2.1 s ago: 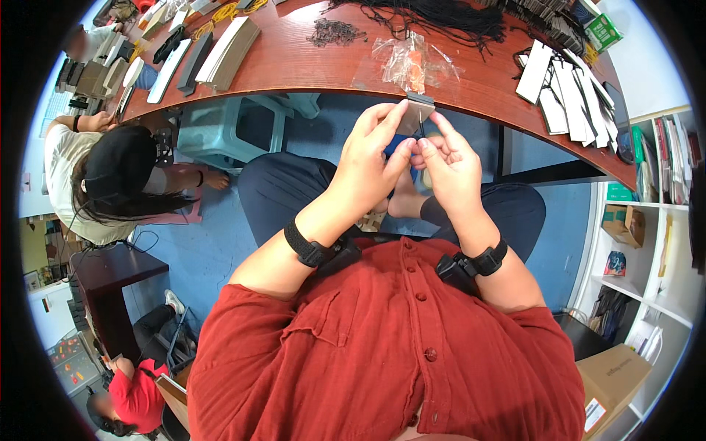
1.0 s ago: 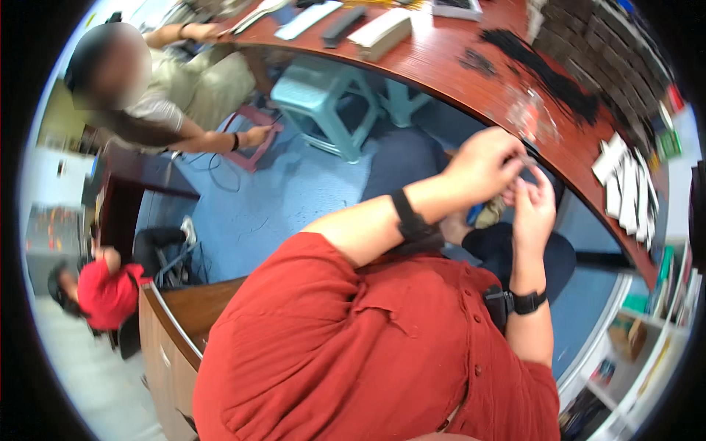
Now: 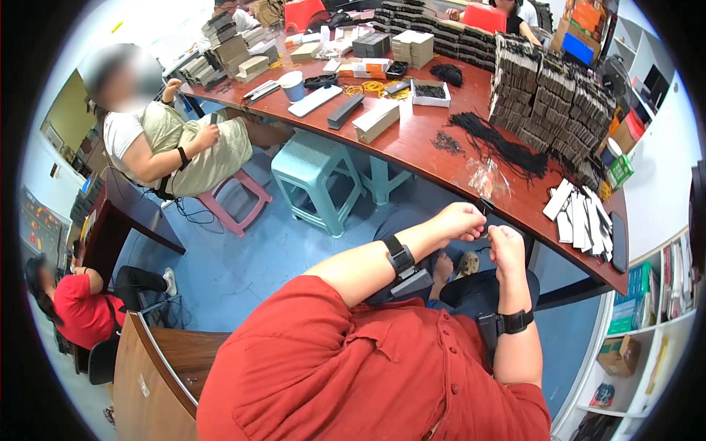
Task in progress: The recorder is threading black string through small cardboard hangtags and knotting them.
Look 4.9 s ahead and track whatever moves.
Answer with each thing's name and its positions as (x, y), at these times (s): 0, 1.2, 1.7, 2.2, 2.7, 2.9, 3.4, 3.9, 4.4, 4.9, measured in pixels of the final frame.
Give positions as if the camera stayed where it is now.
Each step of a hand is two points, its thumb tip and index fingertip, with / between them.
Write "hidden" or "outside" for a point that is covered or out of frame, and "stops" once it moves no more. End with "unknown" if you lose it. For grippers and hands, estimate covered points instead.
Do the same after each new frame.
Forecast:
grey and white cardboard hangtag: hidden (439, 283) (444, 287) (447, 290) (465, 269) (534, 230) (552, 204) stops
black string: (485, 224) (466, 260) (465, 254) (463, 248) (462, 242) (490, 227) (553, 189) (551, 191) hidden hidden
grey and white cardboard hangtag: hidden hidden hidden hidden hidden hidden (391, 101) (475, 231) (476, 220) (478, 217)
left hand: (485, 218)/(482, 224) (467, 244)/(466, 252) (461, 270)/(469, 260) (465, 261)/(461, 260) (461, 223)/(460, 224) (443, 173)/(443, 165) (381, 113)/(377, 98) (469, 236)/(465, 238) (472, 222)/(465, 225) (493, 193)/(502, 204)
right hand: (491, 226)/(491, 239) (468, 266)/(467, 273) (465, 265)/(471, 259) (472, 257)/(461, 267) (469, 268)/(475, 263) (531, 238)/(535, 218) (551, 214)/(556, 199) (481, 229)/(482, 230) (518, 194)/(520, 194) (519, 192)/(519, 191)

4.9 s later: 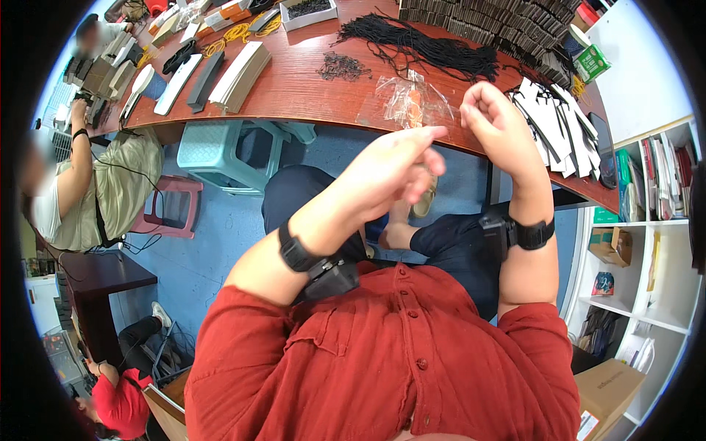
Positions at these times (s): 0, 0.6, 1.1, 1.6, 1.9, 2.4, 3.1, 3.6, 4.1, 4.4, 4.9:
black string: hidden (554, 213) (510, 192) (463, 194) (464, 189) (457, 192) (415, 214) (414, 197) (416, 189) (422, 203) (412, 208)
left hand: (424, 129)/(443, 139) (345, 105)/(361, 105) (442, 216)/(453, 205) (402, 201)/(408, 207) (372, 190)/(377, 191) (358, 184)/(361, 181) (405, 209)/(411, 200) (404, 197)/(403, 191) (316, 47)/(317, 41) (318, 45)/(313, 41) (409, 194)/(410, 191)
right hand: (465, 112)/(465, 111) (554, 211)/(548, 204) (506, 190)/(499, 184) (533, 173)/(522, 171) (550, 175)/(539, 173) (546, 179)/(536, 181) (417, 218)/(420, 228) (417, 203)/(416, 194) (423, 195)/(425, 197) (427, 192)/(425, 194) (431, 188)/(425, 189)

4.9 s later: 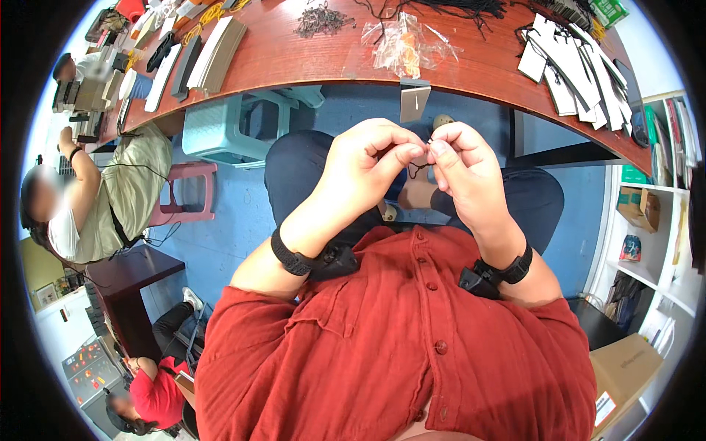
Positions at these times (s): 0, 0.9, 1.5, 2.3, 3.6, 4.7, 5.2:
black string: (417, 168) (419, 174) (421, 173) (415, 156) (412, 163) (433, 157) (449, 156)
small black safety pin: (427, 142) (422, 150) (422, 152) hidden (410, 158) (414, 154) (428, 153)
left hand: (412, 152)/(414, 148) (408, 148)/(396, 144) (411, 161)/(409, 150) (408, 145)/(413, 136) (409, 173)/(406, 172) (411, 161)/(411, 156) (419, 162)/(414, 157)
right hand: (437, 143)/(431, 145) (429, 158)/(429, 163) (427, 156)/(426, 153) (422, 153)/(417, 154) (416, 161)/(416, 160) (424, 163)/(418, 153) (430, 153)/(435, 152)

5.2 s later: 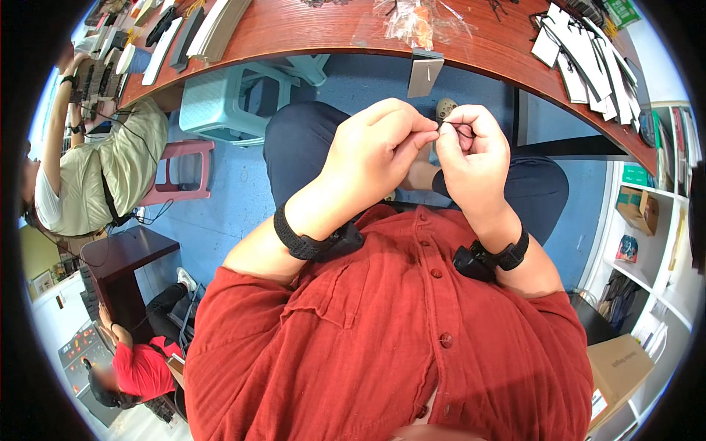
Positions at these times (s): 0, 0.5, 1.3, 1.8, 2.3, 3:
black string: (460, 131) (448, 136) (420, 137) (427, 158) (415, 152) (423, 138)
small black safety pin: (438, 127) (428, 131) (416, 130) (417, 129) (417, 130) (420, 134)
left hand: (428, 135)/(424, 130) (418, 137)/(420, 125) (411, 118)/(411, 122) (410, 121)/(408, 124) (413, 120)/(410, 126) (417, 134)/(418, 118)
right hand: (439, 127)/(444, 127) (435, 138)/(439, 135) (427, 139)/(427, 139) (430, 139)/(427, 136) (424, 138)/(420, 127) (427, 140)/(426, 132)

